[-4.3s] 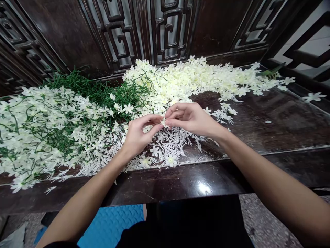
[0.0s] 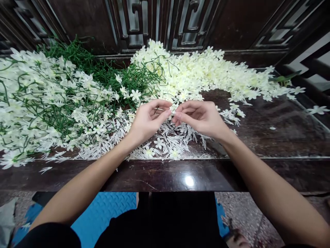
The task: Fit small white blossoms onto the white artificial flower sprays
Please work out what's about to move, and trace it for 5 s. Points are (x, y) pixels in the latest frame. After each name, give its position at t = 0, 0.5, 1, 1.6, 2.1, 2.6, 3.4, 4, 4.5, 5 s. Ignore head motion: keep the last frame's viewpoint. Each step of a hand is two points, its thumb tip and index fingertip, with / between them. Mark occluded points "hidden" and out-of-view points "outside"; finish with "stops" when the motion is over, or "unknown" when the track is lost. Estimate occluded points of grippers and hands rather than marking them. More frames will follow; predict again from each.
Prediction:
thin green forked flower stem: (156, 110) hidden hidden hidden hidden hidden hidden hidden hidden (149, 104)
small white blossom: (173, 111) (174, 112) (172, 114) (168, 112) (169, 112) (168, 110) (177, 117) (167, 107) (166, 109) (175, 113)
white flower on a green stem: hidden hidden hidden hidden hidden hidden outside outside (297, 160) (280, 109)
left hand: (172, 113)/(174, 108) (172, 109)/(174, 108) (175, 117)/(173, 111) (169, 113)/(168, 108) (168, 112)/(168, 108) (169, 111)/(168, 106) (180, 116)/(176, 110) (169, 109)/(168, 103) (167, 109)/(166, 104) (173, 110)/(162, 106)
right hand: (175, 121)/(174, 118) (176, 117)/(173, 119) (175, 118)/(170, 121) (172, 117)/(166, 115) (172, 114)/(167, 114) (171, 112)/(166, 114) (175, 127)/(178, 126) unknown

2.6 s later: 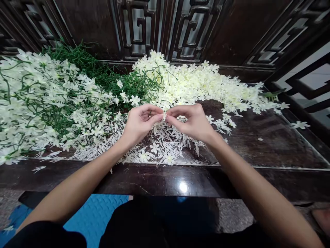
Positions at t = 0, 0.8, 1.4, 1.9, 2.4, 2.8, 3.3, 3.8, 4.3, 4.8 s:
thin green forked flower stem: hidden hidden hidden hidden (147, 110) (152, 108) (157, 113) (163, 117) (167, 119) (168, 121)
small white blossom: (164, 116) (172, 123) (163, 113) (162, 115) (170, 119) (170, 117) (175, 113) (175, 116) (174, 119) (175, 121)
white flower on a green stem: hidden outside outside (275, 168) (265, 121) stops
left hand: (165, 117)/(164, 113) (175, 122)/(171, 116) (165, 115)/(165, 110) (163, 115)/(163, 110) (168, 117)/(158, 112) (165, 114)/(160, 109) (160, 112)/(165, 111) (164, 112)/(166, 115) (169, 118)/(172, 123) (167, 123)/(176, 121)
right hand: (166, 118)/(162, 120) (170, 133)/(173, 132) unknown

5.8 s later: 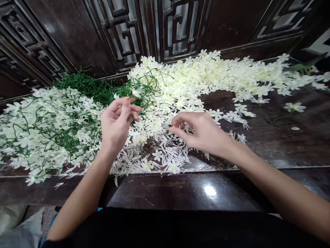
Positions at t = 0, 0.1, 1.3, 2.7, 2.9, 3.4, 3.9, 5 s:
thin green forked flower stem: (129, 101) (119, 101) (138, 119) (143, 123) (143, 124) (145, 127) (148, 135) (140, 125)
small white blossom: (136, 93) (124, 89) (135, 107) (143, 111) (144, 112) (145, 120) (147, 125) (139, 116)
left hand: (132, 101)/(137, 103) (128, 97)/(128, 101) (159, 123)/(142, 123) (166, 128)/(152, 132) (167, 129)/(152, 135) (170, 131)/(152, 143) (165, 130)/(164, 139) (168, 130)/(169, 123)
right hand: (169, 130)/(170, 131) (169, 136)/(168, 136) (172, 124)/(170, 116) (181, 129)/(177, 138) (182, 128)/(180, 142) (179, 130)/(179, 149) (175, 131)/(180, 151) (175, 130)/(187, 137)

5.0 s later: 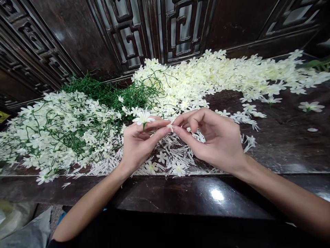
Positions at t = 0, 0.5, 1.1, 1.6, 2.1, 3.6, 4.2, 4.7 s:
thin green forked flower stem: (144, 127) (147, 130) (148, 138) (144, 132) (149, 126) (142, 128) (139, 132) (138, 130)
small white blossom: (143, 118) (148, 123) (144, 130) (139, 126) (151, 112) (132, 124) (133, 118) (130, 118)
small white blossom: (171, 126) (173, 130) (172, 130) (171, 130) (171, 126) (173, 128) (176, 139) (172, 135)
left hand: (172, 132)/(173, 125) (174, 134)/(176, 130) (175, 135)/(177, 127) (175, 136)/(176, 124) (177, 135)/(173, 120) (174, 132)/(176, 127) (180, 147)/(180, 138) (176, 142)/(178, 131)
right hand: (179, 132)/(192, 139) (179, 132)/(207, 143) (175, 131)/(200, 133) (173, 135)/(193, 133) (178, 132)/(199, 140) (175, 131)/(202, 138) (173, 142)/(200, 135) (173, 136)/(192, 134)

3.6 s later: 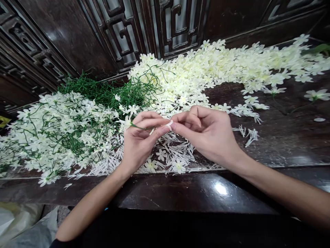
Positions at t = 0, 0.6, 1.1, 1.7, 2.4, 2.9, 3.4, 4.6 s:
thin green forked flower stem: (137, 127) (134, 131) (133, 129) (139, 120) (152, 134) (152, 137) (152, 135) (144, 131)
small white blossom: (127, 123) (127, 116) (124, 117) (126, 115) (162, 150) (165, 152) (164, 153) (151, 163)
small white blossom: (170, 125) (173, 136) (169, 133) (170, 118) (168, 120) (170, 125) (171, 121) (173, 122)
left hand: (171, 129)/(172, 123) (178, 144)/(177, 135) (174, 139)/(175, 128) (165, 125)/(163, 108) (167, 126)/(168, 120) (170, 130)/(170, 124) (167, 130)/(169, 119) (158, 125)/(158, 113)
right hand: (172, 128)/(200, 134) (170, 140)/(198, 131) (169, 133)/(190, 131) (172, 121)/(173, 119) (170, 127)/(169, 121) (168, 131)/(173, 119) (167, 131)/(167, 127) (169, 132)/(170, 123)

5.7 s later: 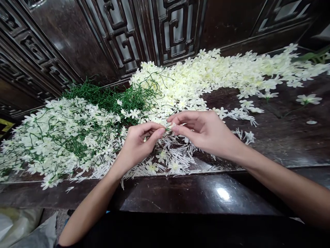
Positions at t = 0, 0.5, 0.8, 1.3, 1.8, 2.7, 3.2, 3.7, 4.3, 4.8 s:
thin green forked flower stem: (164, 130) (166, 130) (167, 131) (167, 132) (166, 132) (166, 130) (166, 130) (84, 107) hidden hidden
small white blossom: (169, 125) (170, 128) (170, 129) (170, 131) (171, 130) (171, 130) (170, 129) (75, 103) hidden hidden
left hand: (166, 132)/(169, 134) (167, 130)/(168, 135) (168, 132)/(170, 136) (168, 132)/(172, 136) (164, 133)/(172, 136) (165, 131)/(170, 133) (162, 130)/(165, 130) (93, 107)/(77, 101) (111, 105)/(66, 87) (114, 105)/(88, 84)
right hand: (170, 130)/(167, 130) (173, 133)/(171, 134) (174, 133)/(170, 136) (173, 131)/(171, 137) (165, 137)/(172, 139) (170, 135)/(170, 136) (168, 130)/(171, 132) (184, 113)/(180, 114) (179, 120)/(175, 111) unknown

